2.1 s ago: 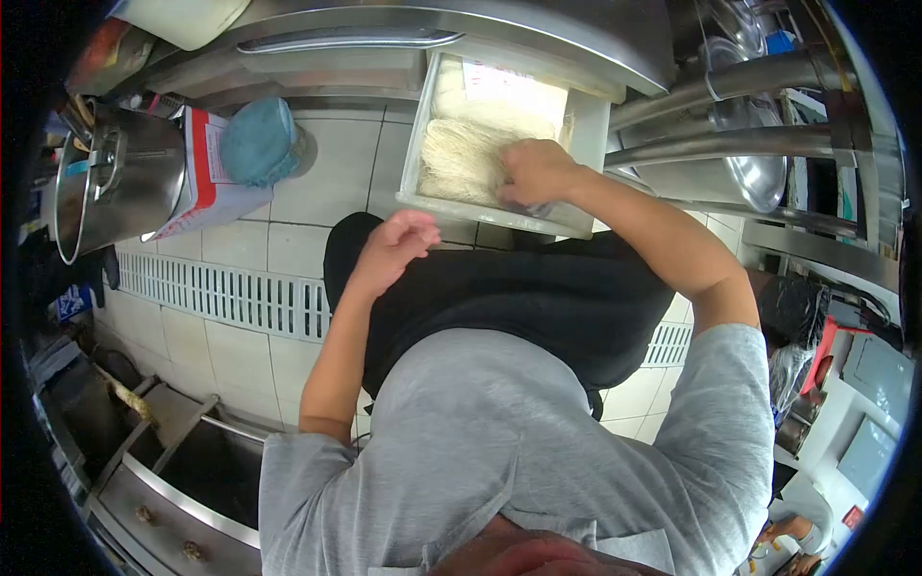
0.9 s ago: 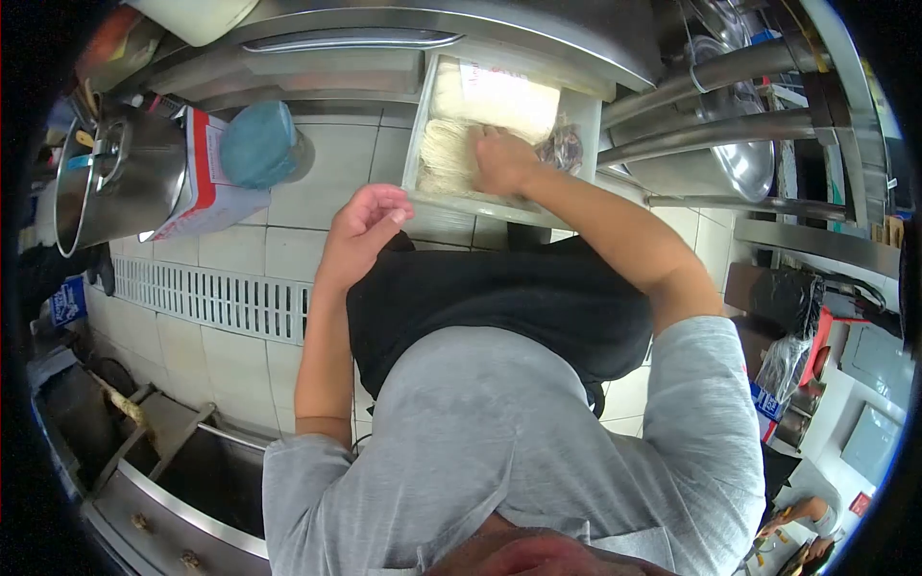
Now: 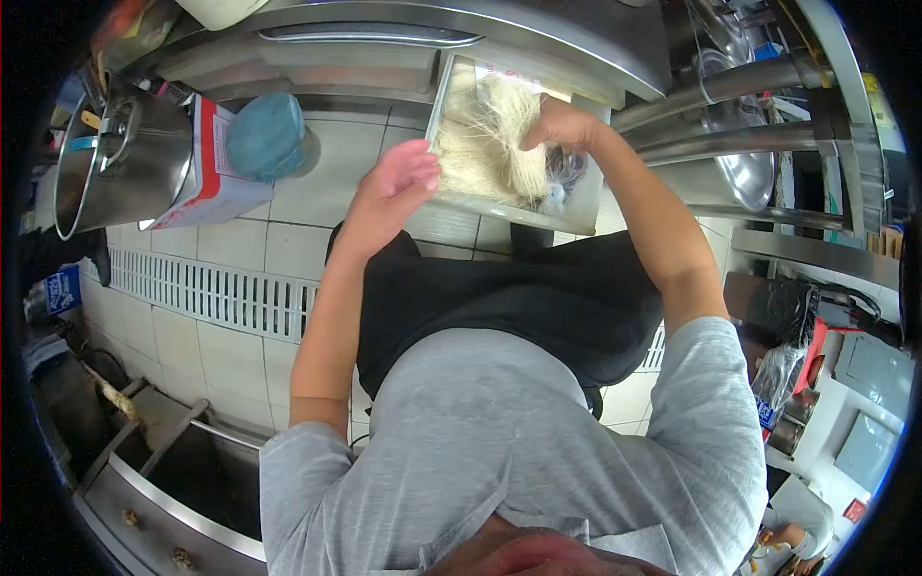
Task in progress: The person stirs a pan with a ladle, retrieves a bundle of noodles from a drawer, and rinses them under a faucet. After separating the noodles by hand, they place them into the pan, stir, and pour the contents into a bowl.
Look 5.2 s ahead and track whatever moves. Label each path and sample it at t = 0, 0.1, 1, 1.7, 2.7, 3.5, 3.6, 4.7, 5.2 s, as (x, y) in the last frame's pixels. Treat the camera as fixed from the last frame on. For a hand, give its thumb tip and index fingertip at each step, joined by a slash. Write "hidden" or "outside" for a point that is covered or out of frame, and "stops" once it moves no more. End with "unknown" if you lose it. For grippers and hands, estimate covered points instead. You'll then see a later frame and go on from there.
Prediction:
bundle of pale noodles: (516, 132) (522, 131) (444, 101) (405, 129) hidden hidden hidden (876, 399) (878, 393)
white plastic drawer: (516, 148) (516, 148) (514, 144) (526, 83) hidden hidden hidden hidden hidden
left hand: (433, 181)/(428, 146) (459, 167)/(449, 133) (442, 113)/(454, 105) (388, 148)/(401, 137) unknown
right hand: (524, 140)/(510, 117) (528, 138)/(504, 113) (522, 221)/(510, 176) (541, 93)/(555, 76) (826, 392)/(813, 390) (871, 425)/(864, 428) (873, 420)/(865, 427) (855, 396)/(853, 393) (857, 392)/(855, 389)

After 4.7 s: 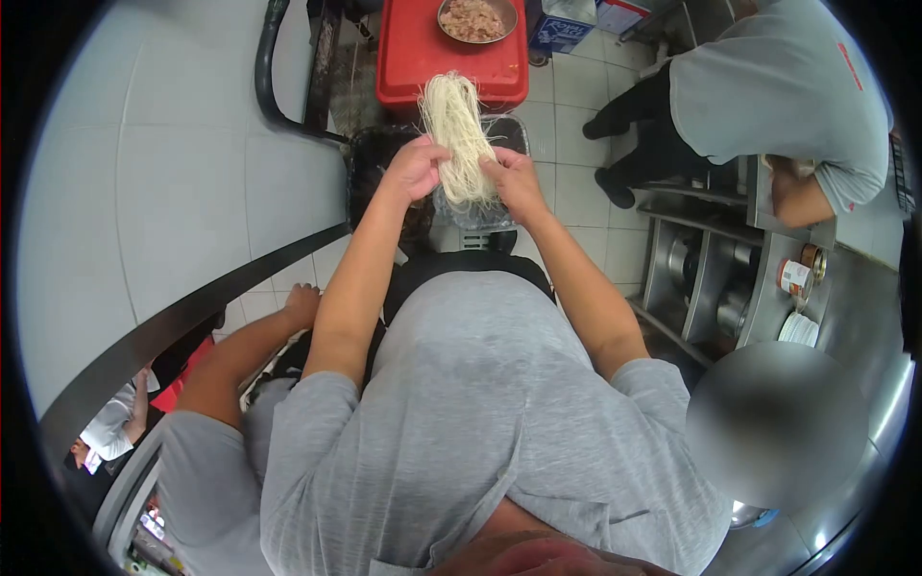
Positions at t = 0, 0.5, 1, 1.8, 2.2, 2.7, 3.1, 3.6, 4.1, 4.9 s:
bundle of pale noodles: (460, 138) (444, 139) (422, 145) (399, 151) (390, 154) (380, 159) (376, 163) (374, 157) (377, 160) (364, 149)
left hand: (451, 150)/(461, 129) (436, 145)/(444, 124) (421, 156)/(428, 132) (393, 168)/(404, 135) (386, 170)/(395, 136) (383, 186)/(388, 141) (378, 184)/(384, 145) (380, 174)/(387, 136) (382, 164)/(393, 138) (368, 155)/(369, 132)
right hand: (480, 159)/(473, 157) (468, 155)/(463, 147) (445, 155)/(443, 154) (428, 158)/(425, 150) (424, 154)/(426, 143) (405, 182)/(419, 160) (408, 175)/(415, 159) (403, 183)/(407, 168) (389, 184)/(400, 166) (455, 140)/(463, 136)

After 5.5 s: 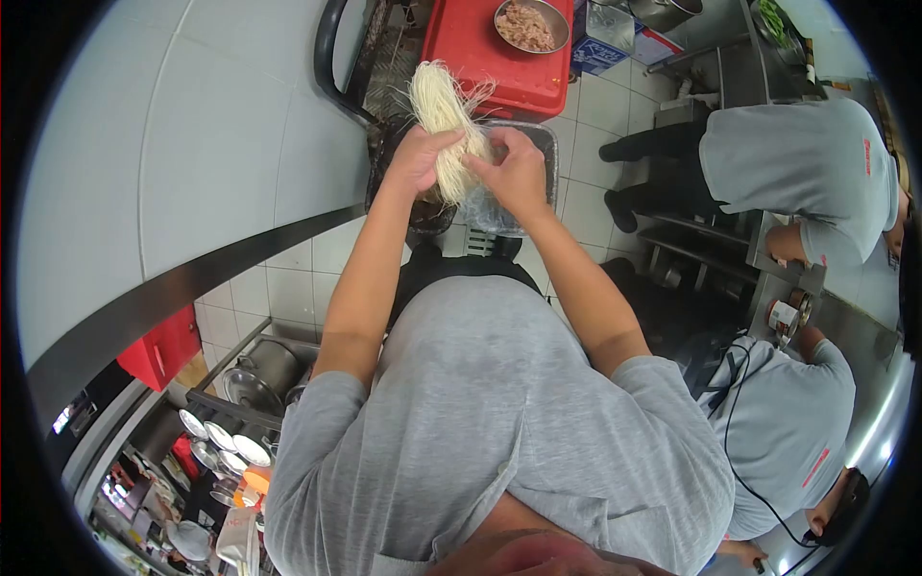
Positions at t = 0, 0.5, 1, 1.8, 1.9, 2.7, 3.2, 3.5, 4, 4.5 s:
bundle of pale noodles: (451, 130) (437, 130) (416, 119) (614, 80) (630, 68) outside outside outside (804, 59) (793, 99)
small tuft of noodle strands: hidden (494, 149) (511, 178) (621, 165) (621, 165) hidden hidden hidden hidden hidden
chrome faucet handle: hidden hidden hidden hidden hidden (836, 120) (836, 120) (836, 120) (821, 144) (836, 130)
left hand: (461, 131)/(465, 117) (445, 122)/(450, 120) (422, 106)/(427, 106) (624, 73)/(622, 69) (641, 63)/(639, 59) outside outside outside (808, 63)/(805, 66) (797, 103)/(797, 106)
right hand: (472, 159)/(489, 142) (494, 150)/(495, 139) (531, 170)/(538, 166) (676, 164)/(673, 161) (685, 131)/(680, 130) outside (798, 73)/(794, 73) (814, 112)/(810, 112) (818, 146)/(813, 144) (815, 107)/(812, 105)

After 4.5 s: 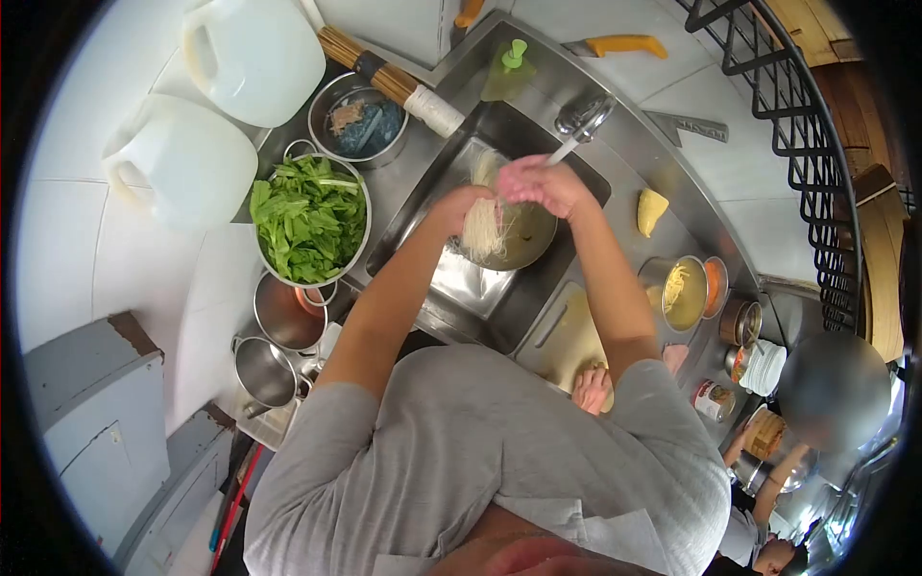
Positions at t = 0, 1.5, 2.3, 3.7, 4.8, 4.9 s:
bundle of pale noodles: (484, 210) (483, 191) (487, 210) (515, 187) (490, 175) (495, 177)
left hand: (494, 192)/(501, 197) (492, 167)/(502, 173) (509, 195)/(511, 191) (508, 204)/(502, 190) (488, 193)/(485, 180) (485, 194)/(482, 182)
right hand: (518, 169)/(509, 169) (527, 167)/(515, 175) (528, 150)/(520, 154) (585, 134)/(588, 131) (557, 167)/(546, 180) (537, 187)/(530, 196)

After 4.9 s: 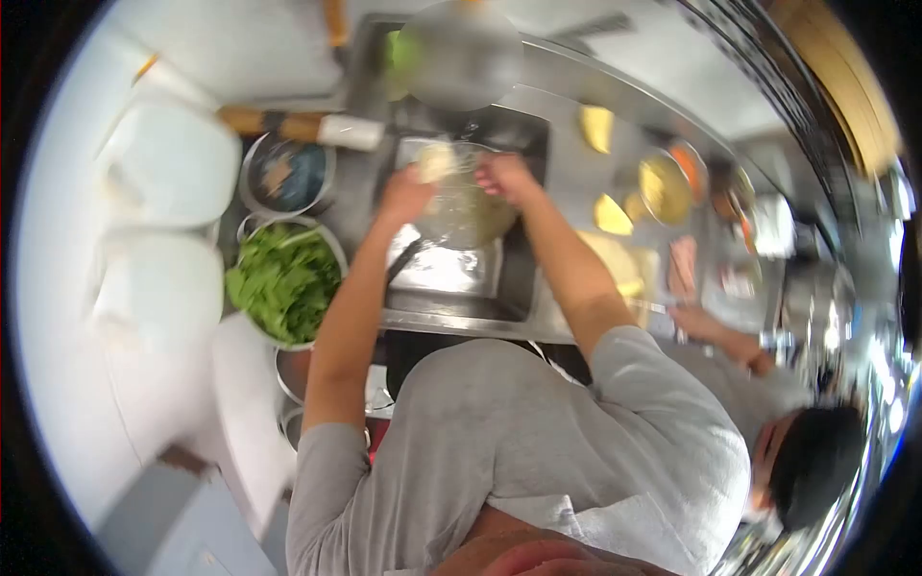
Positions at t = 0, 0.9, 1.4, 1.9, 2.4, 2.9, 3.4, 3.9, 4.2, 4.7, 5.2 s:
bundle of pale noodles: (435, 164) (504, 358) (568, 525) (573, 542) (547, 542) (546, 557) (555, 555) (559, 554) (590, 539) (671, 504) (720, 501)
left hand: (433, 184)/(426, 174) (493, 368)/(507, 362) (562, 526)/(565, 527) (571, 545)/(575, 546) (575, 551)/(580, 547) (574, 535)/(574, 519) (607, 551)/(599, 542) (605, 499)/(607, 490) (639, 475)/(640, 464) (688, 480)/(691, 478) (717, 492)/(716, 490)
right hand: (479, 155)/(477, 165) (518, 423)/(519, 418) (535, 528)/(549, 523) (572, 532)/(567, 532) (549, 538)/(547, 539) (550, 552)/(546, 551) (561, 551)/(556, 550) (564, 550)/(561, 550) (593, 535)/(590, 535) (673, 498)/(671, 499) (726, 497)/(724, 496)

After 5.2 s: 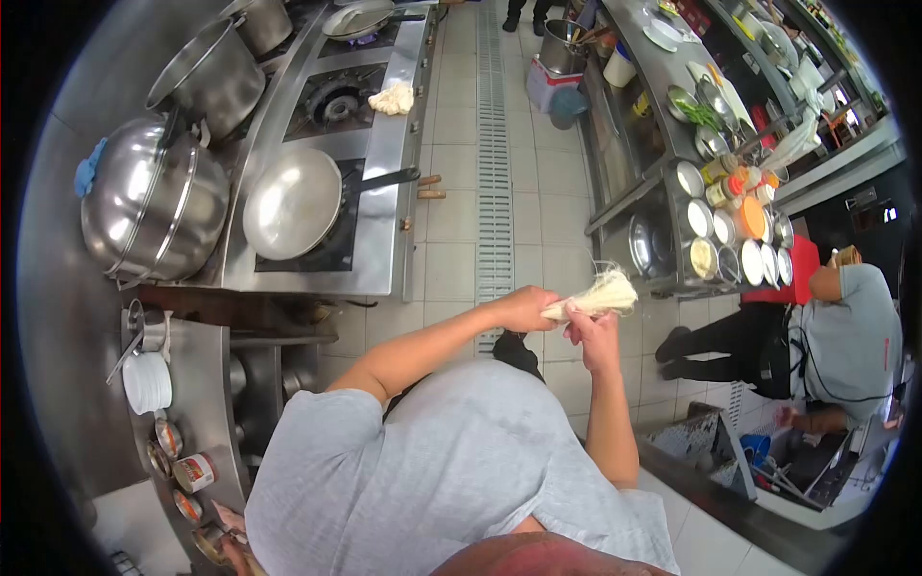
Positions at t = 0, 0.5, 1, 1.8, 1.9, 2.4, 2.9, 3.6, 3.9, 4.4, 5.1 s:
bundle of pale noodles: (592, 300) (537, 145) (501, 91) (457, 84) (450, 82) (430, 76) (427, 63) (346, 15) (341, 20) (362, 30) (362, 30)
long metal ladle: (389, 17) (389, 17) (389, 17) (384, 19) (385, 13) outside (385, 6) outside outside outside (388, 7)
left hand: (553, 326)/(555, 314) (539, 150)/(534, 152) (505, 79)/(500, 85) (484, 55)/(480, 60) (475, 50)/(472, 56) (462, 38)/(459, 42) (453, 25)/(452, 29) outside/(364, 2) (359, 4)/(346, 12) outside (515, 132)/(521, 144)
right hand: (570, 306)/(568, 308) (605, 215)/(603, 212) (605, 147)/(610, 152) (436, 5)/outside outside outside outside outside outside outside outside

